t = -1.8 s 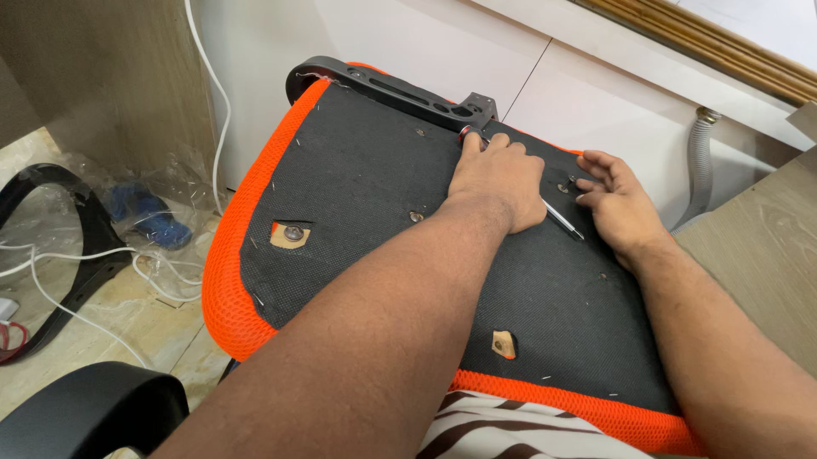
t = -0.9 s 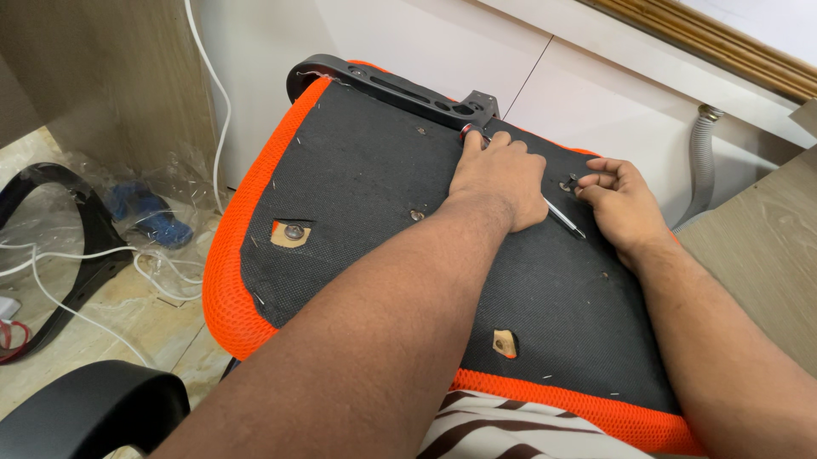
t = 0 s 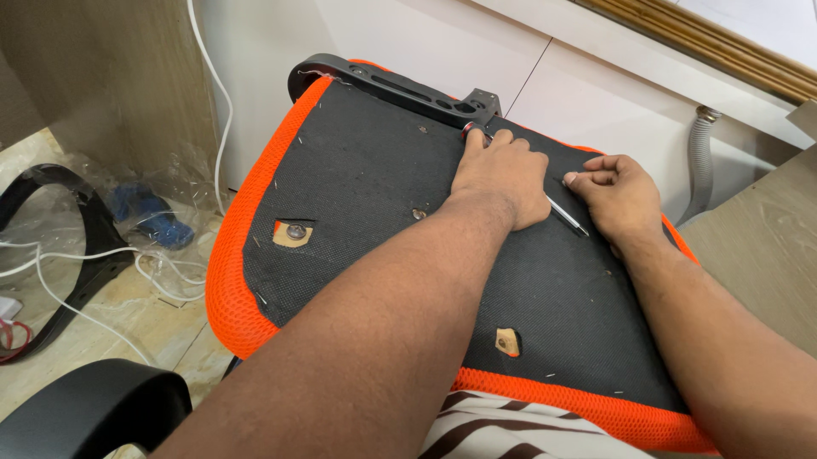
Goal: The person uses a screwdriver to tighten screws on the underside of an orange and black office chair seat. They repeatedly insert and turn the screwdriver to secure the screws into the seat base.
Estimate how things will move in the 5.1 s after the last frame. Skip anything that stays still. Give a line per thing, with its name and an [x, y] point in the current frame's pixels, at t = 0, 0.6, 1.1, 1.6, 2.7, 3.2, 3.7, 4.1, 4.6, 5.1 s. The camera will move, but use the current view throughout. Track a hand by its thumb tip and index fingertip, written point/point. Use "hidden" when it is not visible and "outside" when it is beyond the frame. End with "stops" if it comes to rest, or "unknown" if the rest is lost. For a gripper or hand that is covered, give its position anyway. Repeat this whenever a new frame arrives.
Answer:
right hand: [571, 183]/[591, 172] [575, 179]/[588, 153] [561, 186]/[585, 169] [565, 185]/[604, 165] [568, 187]/[597, 170] [566, 181]/[582, 164] [569, 192]/[597, 176] [567, 187]/[595, 171] [566, 182]/[582, 166] [569, 187]/[592, 174]

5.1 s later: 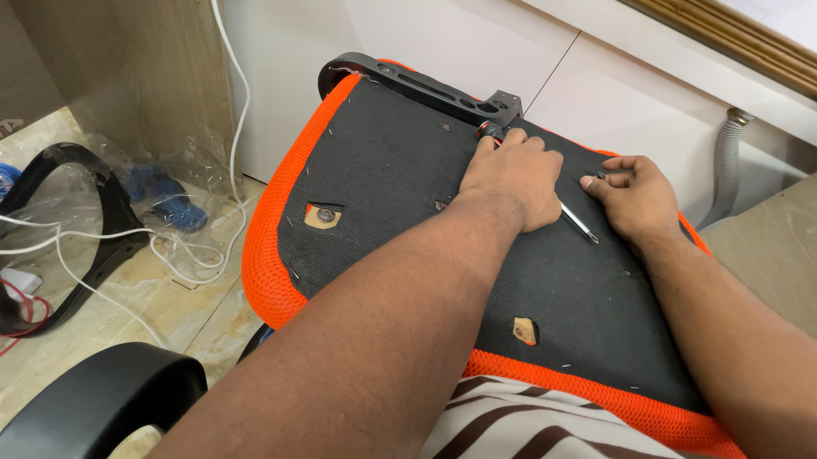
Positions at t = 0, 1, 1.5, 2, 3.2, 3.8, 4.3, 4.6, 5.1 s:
red and black screwdriver: [541, 185] [543, 183] [550, 181] [540, 187] [532, 198] [528, 196] stops
black screw: [600, 176] [604, 174] [606, 170] [584, 187] hidden hidden hidden hidden [568, 190]
small metal washer: hidden hidden hidden hidden [573, 207] [560, 189] stops
left hand: [543, 196]/[547, 175] [541, 192]/[550, 176] [542, 192]/[554, 175] [538, 194]/[548, 180] [548, 202]/[545, 195] [562, 208]/[548, 200] [555, 192]/[551, 198] [557, 190]/[557, 196] [552, 174]/[548, 176]
right hand: [587, 186]/[611, 173] [590, 181]/[604, 171] [594, 178]/[600, 164] [578, 197]/[588, 190] [581, 204]/[583, 203] [573, 189]/[579, 180] [571, 188]/[572, 177] [574, 188]/[575, 178] [580, 184]/[576, 170]

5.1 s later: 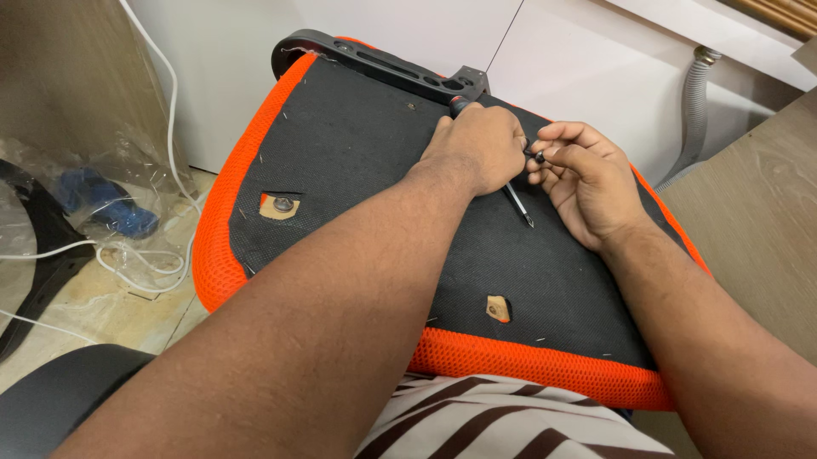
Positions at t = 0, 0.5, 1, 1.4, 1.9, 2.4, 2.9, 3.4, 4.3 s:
red and black screwdriver: [494, 164] [494, 164] [494, 164] [494, 164] [494, 164] [494, 164] [494, 164] [494, 164] [623, 123]
black screw: [537, 157] [537, 155] [533, 158] [529, 148] [522, 143] [522, 143] [523, 142] [523, 140] hidden
small metal washer: [531, 155] [532, 154] [531, 159] [527, 148] [519, 139] [521, 140] [523, 141] [523, 139] hidden
left hand: [519, 141]/[515, 143] [526, 160]/[517, 153] [526, 154]/[520, 158] [521, 151]/[522, 155] [521, 156]/[516, 135] [517, 161]/[528, 129] [518, 152]/[521, 148] [517, 145]/[520, 137] [518, 161]/[528, 150]
right hand: [550, 149]/[545, 134] [550, 149]/[548, 136] [541, 152]/[540, 142] [546, 151]/[545, 141] [540, 146]/[543, 133] [535, 148]/[537, 134] [535, 150]/[534, 137] [535, 149]/[526, 139] [619, 119]/[605, 141]

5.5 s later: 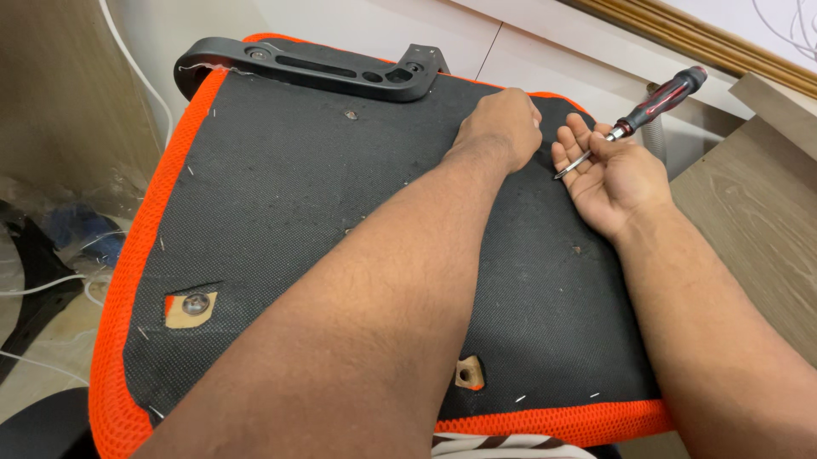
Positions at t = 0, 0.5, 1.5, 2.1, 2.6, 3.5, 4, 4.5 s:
red and black screwdriver: [628, 125] [633, 104] [616, 95] [606, 86] [596, 84] [630, 85] stops
left hand: [529, 126]/[533, 119] [542, 125]/[540, 117] [540, 136]/[547, 106] [536, 126]/[534, 123] [534, 129]/[529, 116] [533, 135]/[541, 131] [530, 137]/[530, 142] [537, 134]/[527, 125]
right hand: [597, 133]/[597, 123] [599, 118]/[602, 107] [583, 115]/[590, 99] [575, 110]/[586, 92] [568, 115]/[577, 97] [598, 101]/[590, 90] [601, 98]/[594, 91] [598, 102]/[589, 96]

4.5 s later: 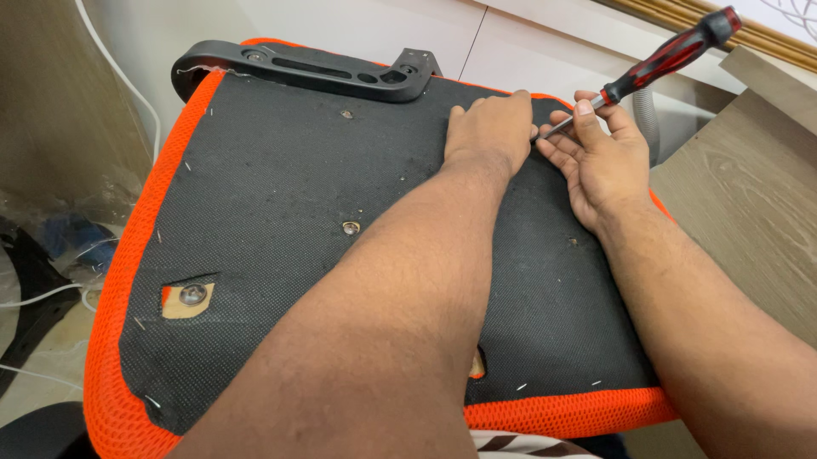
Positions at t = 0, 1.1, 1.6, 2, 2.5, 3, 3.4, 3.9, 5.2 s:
red and black screwdriver: [619, 91] [624, 77] [623, 67] [622, 57] [615, 51] [609, 44] [604, 43] [616, 55] [606, 43]
left hand: [528, 135]/[518, 128] [525, 137]/[531, 128] [521, 134]/[535, 125] [521, 141]/[533, 126] [514, 148]/[527, 132] [514, 156]/[515, 157] [523, 157]/[514, 158] [523, 154]/[521, 152] [515, 155]/[522, 149]
right hand: [586, 103]/[577, 98] [587, 89]/[584, 83] [585, 83]/[585, 71] [582, 79]/[583, 67] [570, 84]/[575, 60] [566, 83]/[562, 70] [563, 89]/[565, 79] [564, 95]/[572, 83] [548, 107]/[547, 97]

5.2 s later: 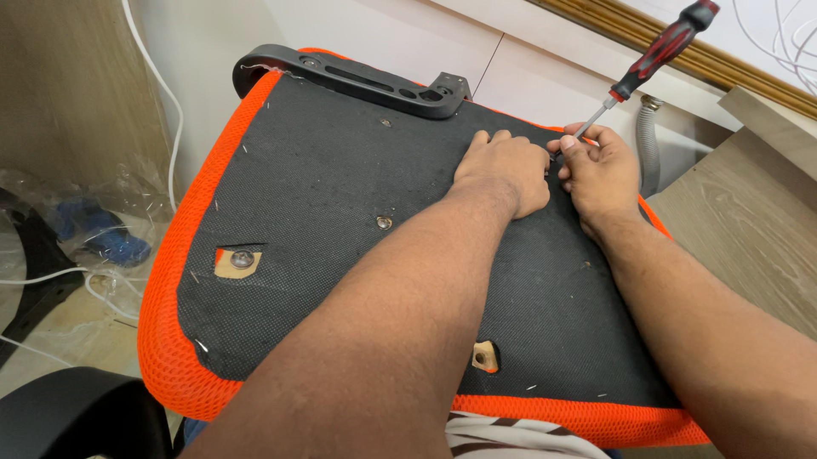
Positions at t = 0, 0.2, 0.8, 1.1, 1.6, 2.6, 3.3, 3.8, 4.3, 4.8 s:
red and black screwdriver: [625, 87] [628, 89] [621, 87] [638, 102] [634, 99] hidden [515, 146] [514, 147] [515, 148] [508, 148]
left hand: [532, 180]/[539, 176] [529, 183]/[532, 184] [530, 180]/[532, 186] [529, 180]/[532, 183] [528, 181]/[530, 186] [529, 166]/[502, 129] [527, 174]/[510, 164] [522, 175]/[511, 173] [520, 178]/[514, 175] [515, 181]/[510, 167]
right hand: [566, 140]/[567, 131] [562, 139]/[565, 131] [559, 146]/[563, 136] [558, 143]/[569, 139] [567, 139]/[564, 145] [560, 153]/[542, 166] [546, 169]/[549, 157] [549, 170]/[558, 159] [550, 167]/[558, 155] [554, 166]/[549, 155]

